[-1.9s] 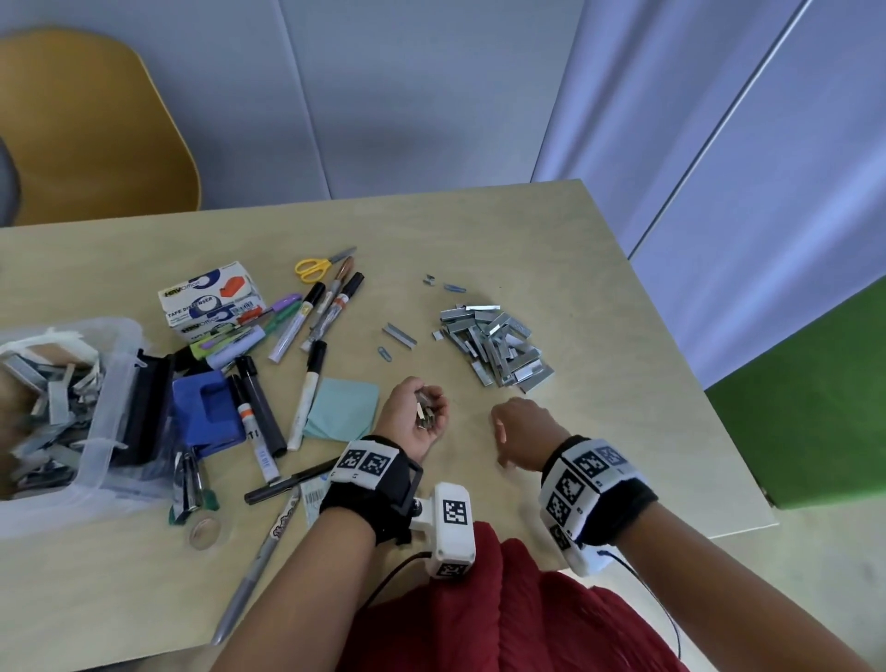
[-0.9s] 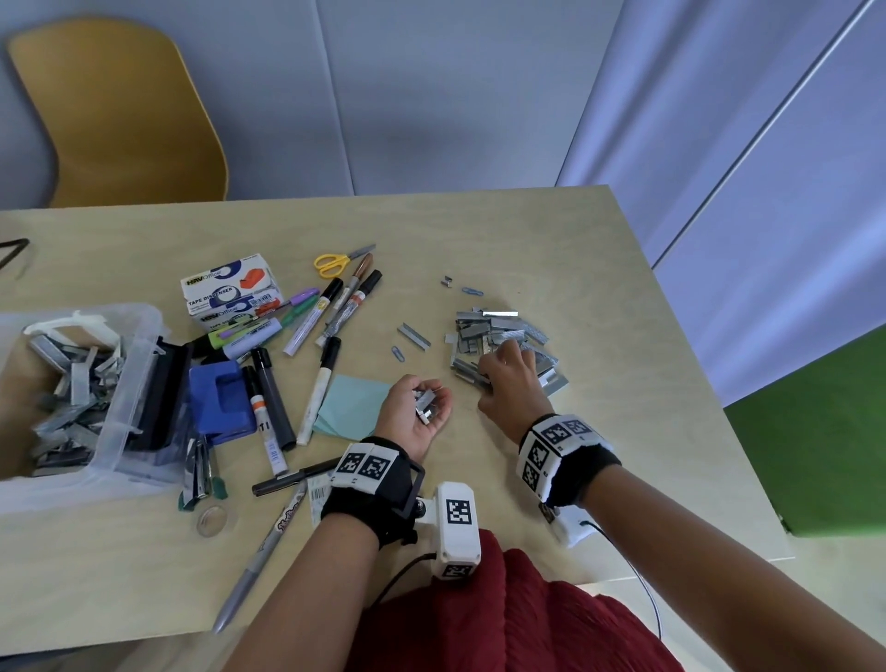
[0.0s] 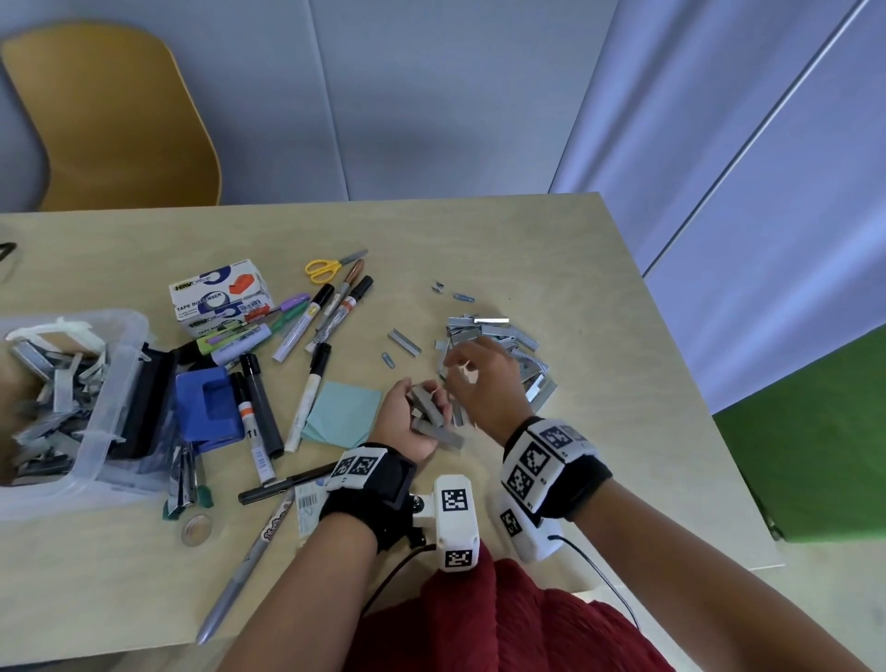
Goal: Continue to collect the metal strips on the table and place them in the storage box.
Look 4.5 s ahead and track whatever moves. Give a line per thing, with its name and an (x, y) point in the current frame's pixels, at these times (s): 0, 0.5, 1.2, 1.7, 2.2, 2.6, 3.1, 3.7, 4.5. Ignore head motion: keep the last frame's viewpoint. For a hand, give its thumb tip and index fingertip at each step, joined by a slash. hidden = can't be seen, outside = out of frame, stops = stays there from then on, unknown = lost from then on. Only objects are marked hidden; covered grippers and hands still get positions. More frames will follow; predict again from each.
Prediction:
bunch of silver staple strips: (431, 417) (408, 421) (334, 433) (362, 391) (389, 351) (409, 320) (25, 341) outside hidden
bunch of silver staple strips: hidden hidden (479, 386) (478, 375) (478, 365) (468, 375) (279, 411) (107, 388) hidden
left hand: (410, 378)/(432, 383) (387, 367)/(404, 392) (312, 373)/(330, 400) (389, 348)/(362, 361) (426, 349)/(416, 344) (420, 323)/(403, 335) (32, 300)/(10, 316) outside/(12, 329) outside
right hand: (452, 366)/(446, 365) (461, 382)/(455, 371) (468, 365)/(461, 365) (433, 375)/(461, 355) (469, 385)/(484, 394) (462, 345)/(458, 366) (259, 372)/(248, 400) (92, 360)/(75, 362) outside/(45, 466)

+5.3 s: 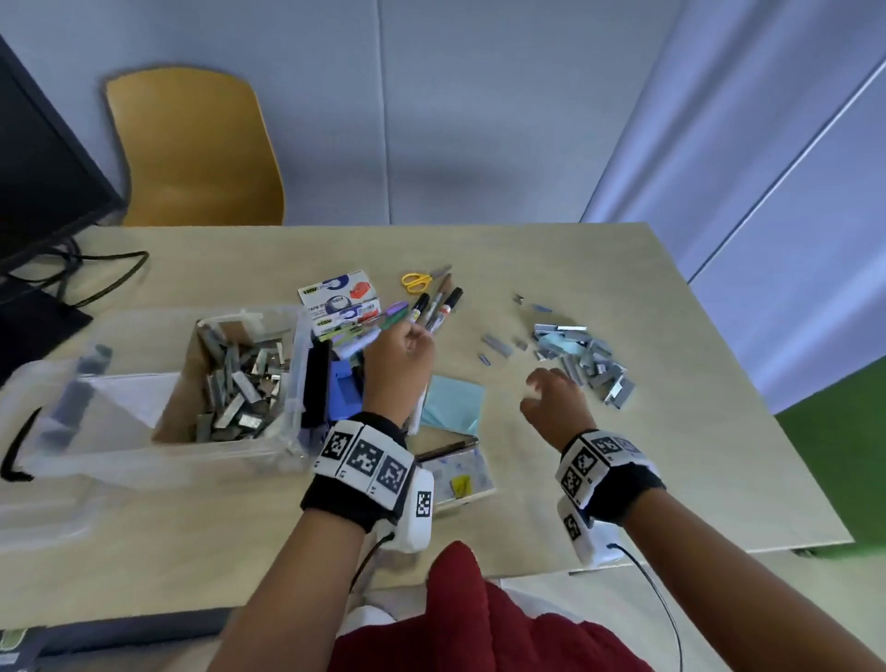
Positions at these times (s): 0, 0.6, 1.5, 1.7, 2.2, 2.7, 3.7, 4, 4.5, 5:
bunch of silver staple strips: hidden (518, 410) (500, 392) (480, 388) (503, 381) (501, 401) (515, 375) (500, 376) (496, 382) (524, 385)
left hand: (422, 332)/(429, 339) (513, 389)/(535, 402) (497, 368)/(512, 372) (473, 367)/(489, 372) (489, 359)/(512, 367) (497, 374)/(513, 381) (510, 351)/(525, 355) (494, 352)/(508, 354) (490, 357)/(505, 364) (518, 355)/(534, 354)
right hand: (528, 400)/(528, 384) (538, 388)/(540, 376) (509, 361)/(503, 360) (508, 355)/(488, 347) (524, 367)/(520, 366) (550, 406)/(540, 409) (553, 336)/(544, 313) (542, 349)/(529, 343) (540, 351)/(543, 342) (523, 345)/(508, 334)

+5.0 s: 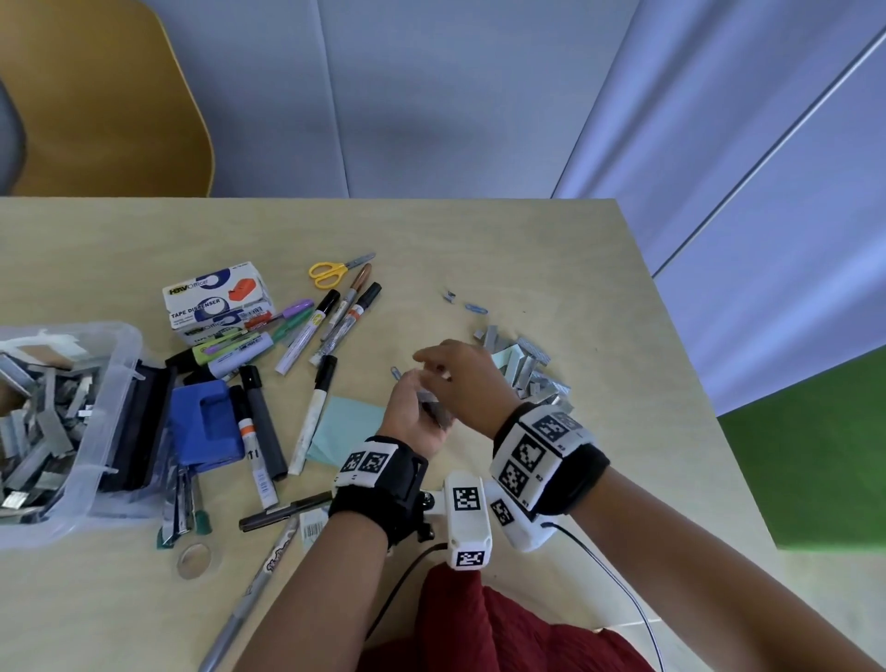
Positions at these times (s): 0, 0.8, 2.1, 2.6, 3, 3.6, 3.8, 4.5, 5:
bunch of silver staple strips: (435, 409) (387, 411) outside hidden hidden hidden hidden hidden hidden
narrow light blue sticky note pad: (504, 359) (504, 359) (504, 359) (504, 359) (504, 359) (504, 359) (504, 359) (468, 356) (462, 365)
left hand: (430, 372)/(445, 374) (372, 369)/(396, 392) outside/(10, 339) outside outside (278, 343)/(298, 342) (354, 357)/(368, 363) (425, 364)/(429, 355) (424, 368)/(422, 377)
right hand: (425, 369)/(411, 352) (446, 390)/(429, 384) (53, 415)/(27, 387) (40, 409)/(50, 362) (1, 456)/outside (468, 384)/(465, 369) (520, 393)/(536, 371) (479, 404)/(471, 367) (488, 393)/(485, 377)

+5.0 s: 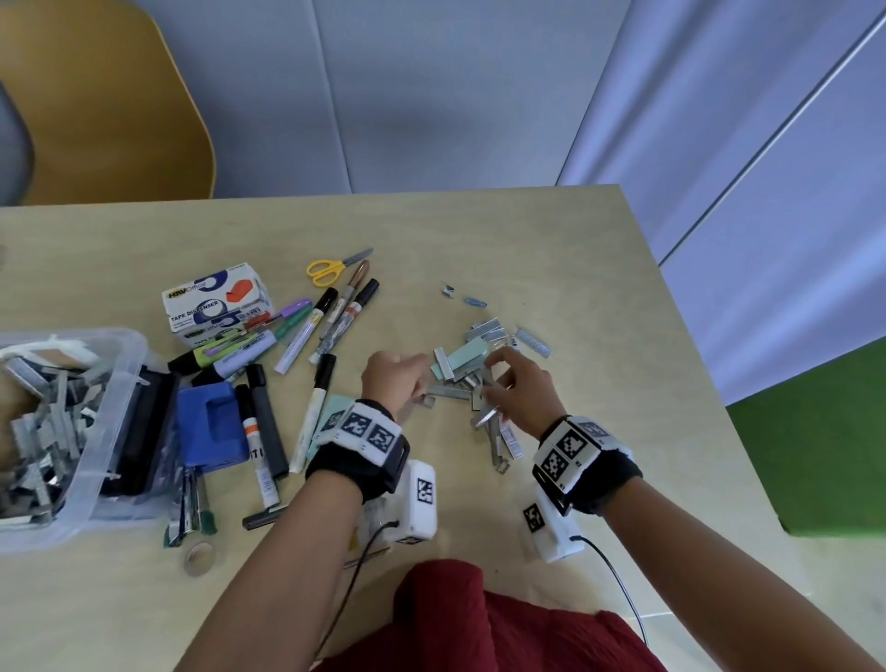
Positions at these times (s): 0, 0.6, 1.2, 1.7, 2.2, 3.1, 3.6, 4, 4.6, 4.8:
bunch of silver staple strips: hidden (428, 394) (405, 388) (419, 394) (410, 409) hidden hidden (350, 383) outside (47, 394)
bunch of silver staple strips: (503, 439) (503, 439) (503, 439) (503, 439) (503, 439) (518, 409) (480, 410) (469, 427) (198, 458) (139, 477)
left hand: (422, 365)/(420, 373) (421, 365)/(443, 379) (394, 340)/(412, 367) (407, 365)/(425, 373) (405, 364)/(417, 389) (438, 407)/(429, 401) (438, 406)/(425, 416) (347, 338)/(351, 357) outside (41, 356)/(28, 370)
right hand: (487, 388)/(484, 372) (433, 360)/(429, 336) (462, 401)/(450, 373) (440, 399)/(444, 378) (492, 391)/(497, 371) (509, 395)/(503, 391) (463, 425)/(478, 408) (443, 391)/(457, 409) (189, 401)/(167, 439) (133, 414)/(108, 455)

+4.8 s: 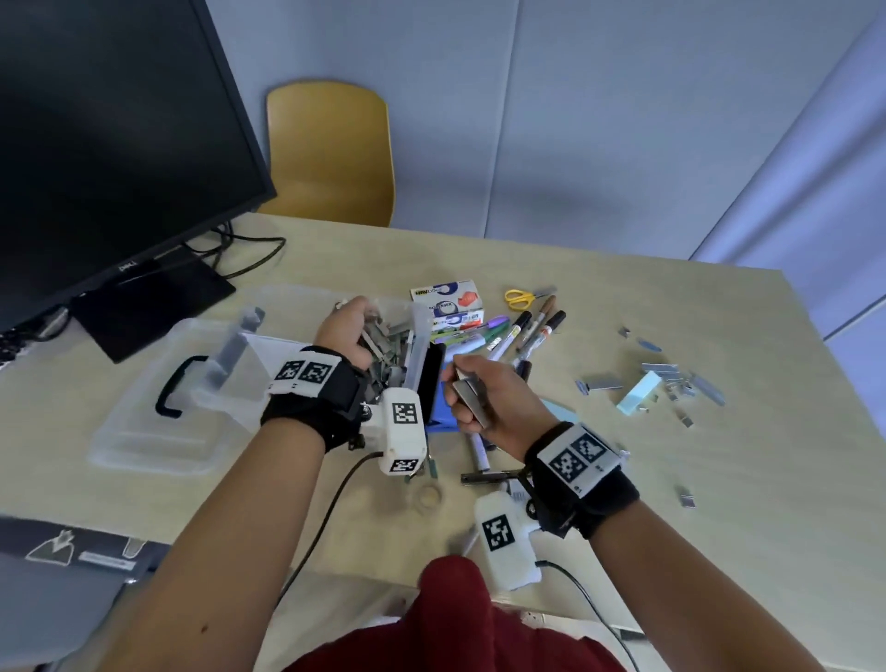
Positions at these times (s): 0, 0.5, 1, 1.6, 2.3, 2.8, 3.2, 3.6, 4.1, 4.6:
bunch of silver staple strips: (471, 398) (347, 343) hidden hidden hidden hidden hidden hidden hidden hidden
small bunch of staple pieces: hidden hidden hidden hidden hidden hidden (608, 425) (608, 428) (625, 431) (621, 436)
left hand: (375, 311)/(374, 317) (300, 314)/(309, 323) (292, 342)/(296, 355) (357, 320)/(362, 314) (629, 442)/(634, 431) (633, 416)/(642, 418) (609, 406)/(623, 413) (608, 407)/(622, 410) (623, 406)/(644, 416) (620, 412)/(642, 422)
right hand: (456, 357)/(449, 379) (366, 341)/(361, 348) (347, 368)/(351, 367) (445, 394)/(427, 384) (697, 511)/(681, 496) (677, 453)/(681, 449) (648, 410)/(657, 401) (664, 402)/(653, 405) (660, 410)/(647, 411) (682, 417)/(672, 419)

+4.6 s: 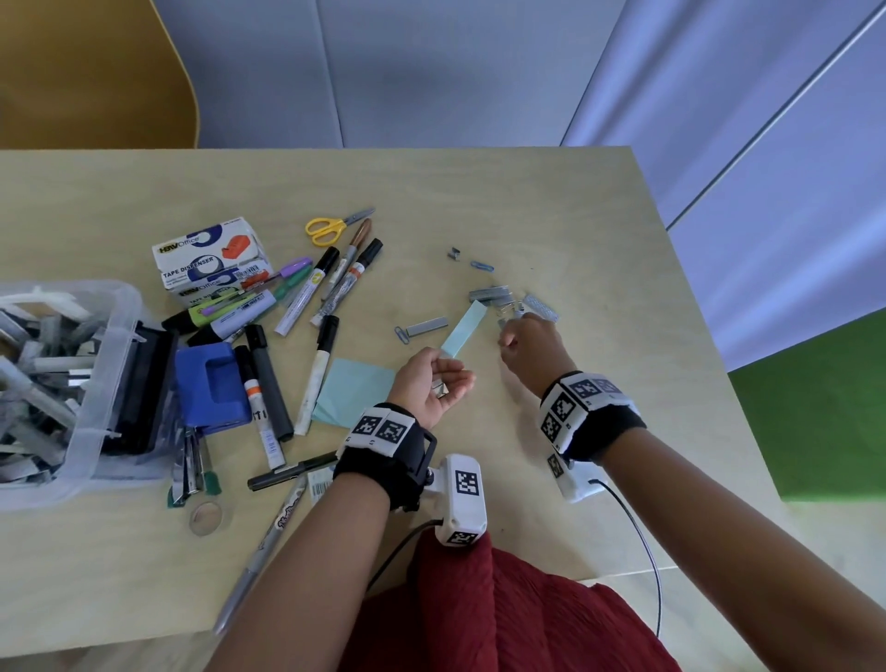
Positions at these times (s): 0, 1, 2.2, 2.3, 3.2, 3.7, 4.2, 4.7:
small bunch of staple pieces: (440, 387) (452, 361) (457, 366) (457, 367) (452, 371) (459, 369) (453, 354) (456, 347)
narrow light blue sticky note pad: (464, 328) (464, 328) (464, 328) (464, 328) (464, 328) (464, 328) (456, 312) (449, 309)
left hand: (441, 357)/(459, 367) (453, 338)/(474, 343) (458, 338)/(477, 345) (458, 340)/(476, 345) (449, 345)/(464, 354) (454, 340)/(466, 347) (457, 328)/(464, 327) (439, 319)/(467, 324)
right hand: (511, 347)/(504, 350) (516, 329)/(508, 326) (499, 337)/(504, 328) (499, 341)/(507, 331) (502, 352)/(495, 352) (462, 332)/(464, 321) (493, 295)/(486, 292) (483, 316)/(482, 317)

